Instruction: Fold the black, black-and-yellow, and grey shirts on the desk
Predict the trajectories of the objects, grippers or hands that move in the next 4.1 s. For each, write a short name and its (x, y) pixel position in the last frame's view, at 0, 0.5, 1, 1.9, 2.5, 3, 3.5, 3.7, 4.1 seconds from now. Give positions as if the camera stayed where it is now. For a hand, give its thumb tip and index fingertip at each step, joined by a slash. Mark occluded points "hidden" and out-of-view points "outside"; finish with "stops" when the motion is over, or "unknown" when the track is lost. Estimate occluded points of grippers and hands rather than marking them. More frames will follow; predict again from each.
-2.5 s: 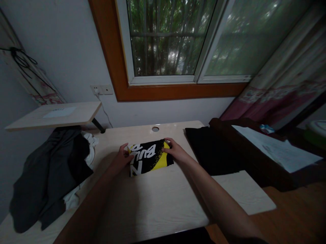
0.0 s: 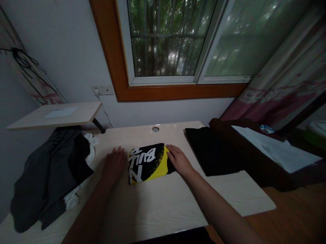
black-and-yellow shirt: (150, 163) (150, 163) (150, 163) (150, 163) (150, 163) (156, 158) (154, 168) stops
left hand: (124, 158)/(125, 150) (129, 158)/(131, 151) (129, 158)/(131, 151) (130, 158)/(133, 153) (130, 158)/(132, 153) (129, 158)/(132, 152) (131, 159)/(134, 152) (132, 159)/(134, 151) (135, 161)/(137, 150)
right hand: (168, 153)/(165, 147) (169, 152)/(165, 148) (169, 153)/(165, 148) (169, 153)/(165, 148) (159, 148)/(159, 140) (167, 145)/(169, 144) (170, 172)/(172, 175) (167, 159)/(169, 160) (158, 159)/(159, 149)

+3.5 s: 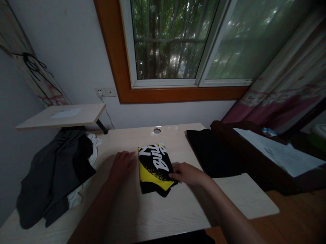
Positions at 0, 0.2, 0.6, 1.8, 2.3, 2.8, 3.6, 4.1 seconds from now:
black-and-yellow shirt: (155, 169) (155, 169) (153, 169) (151, 169) (149, 171) (151, 175) (151, 174) (154, 179)
left hand: (133, 160)/(135, 153) (133, 159)/(136, 152) (137, 161)/(138, 150) (139, 159)/(132, 147) (135, 159)/(127, 146) (134, 158)/(123, 143) (137, 158)/(126, 145) (139, 161)/(131, 145)
right hand: (171, 173)/(173, 176) (168, 160)/(170, 161) (159, 160)/(160, 150) (156, 160)/(159, 147) (155, 162)/(158, 147) (156, 160)/(156, 147) (159, 155)/(160, 148) (160, 159)/(159, 149)

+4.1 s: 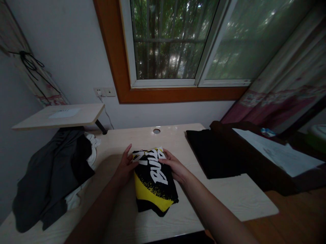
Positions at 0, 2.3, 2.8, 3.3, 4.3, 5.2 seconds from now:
black-and-yellow shirt: (154, 180) (210, 145) (212, 148) stops
left hand: (139, 161)/(131, 145) (134, 159)/(135, 153) stops
right hand: (160, 160)/(159, 150) (213, 129)/(215, 125) (192, 137)/(194, 131) (201, 136)/(204, 131) (173, 149)/(172, 143) (174, 149)/(172, 144)

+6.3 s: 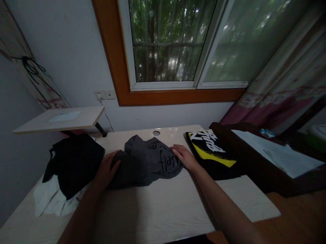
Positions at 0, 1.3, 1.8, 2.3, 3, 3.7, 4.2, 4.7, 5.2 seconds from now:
grey T-shirt with black lettering: (144, 163) hidden (151, 164) (151, 160) (153, 163) (147, 177) (148, 183) (156, 198) (149, 162)
left hand: (121, 161)/(121, 151) (144, 172)/(143, 157) (127, 160)/(128, 154) unknown

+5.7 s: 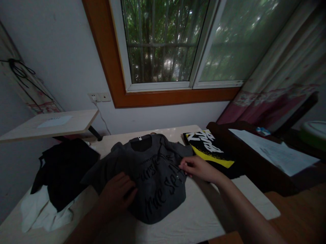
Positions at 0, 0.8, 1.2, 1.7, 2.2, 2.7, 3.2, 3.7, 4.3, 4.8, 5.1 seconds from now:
grey T-shirt with black lettering: (144, 176) (141, 160) (141, 155) (141, 154) (141, 152) (142, 153) (141, 157) (151, 194) (151, 194) (149, 204) (150, 205)
left hand: (133, 189)/(135, 188) (126, 170)/(129, 160) (115, 149)/(115, 147) (134, 174)/(139, 162) (125, 162)/(128, 157) (126, 166)/(132, 157) (111, 154)/(114, 152) (111, 174)/(121, 172) (121, 186)/(127, 180) (111, 178)/(115, 173) (109, 167)/(110, 160)
right hand: (180, 166)/(182, 171) (172, 166)/(169, 161) (174, 147)/(174, 144) (171, 158)/(170, 155) (179, 154)/(175, 151) (180, 143)/(179, 144) (185, 145)/(183, 146) (182, 158)/(176, 160) (176, 176)/(169, 176) (176, 190)/(172, 193) (164, 168)/(160, 158)

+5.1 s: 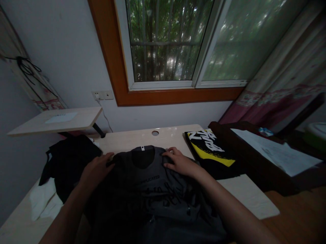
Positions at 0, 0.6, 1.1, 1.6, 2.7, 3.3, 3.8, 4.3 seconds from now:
grey T-shirt with black lettering: (152, 199) (151, 189) (152, 190) (150, 190) (150, 190) (151, 191) (152, 190) (153, 188)
left hand: (112, 163)/(114, 156) (94, 151)/(92, 150) (124, 150)/(126, 147) (126, 149)/(127, 143) stops
right hand: (165, 165)/(162, 155) (178, 138)/(175, 139) (175, 142)/(168, 139) (174, 134)/(172, 131) (174, 166)/(168, 166) (183, 173)/(178, 163) (192, 146)/(195, 147) (210, 136)/(210, 135)

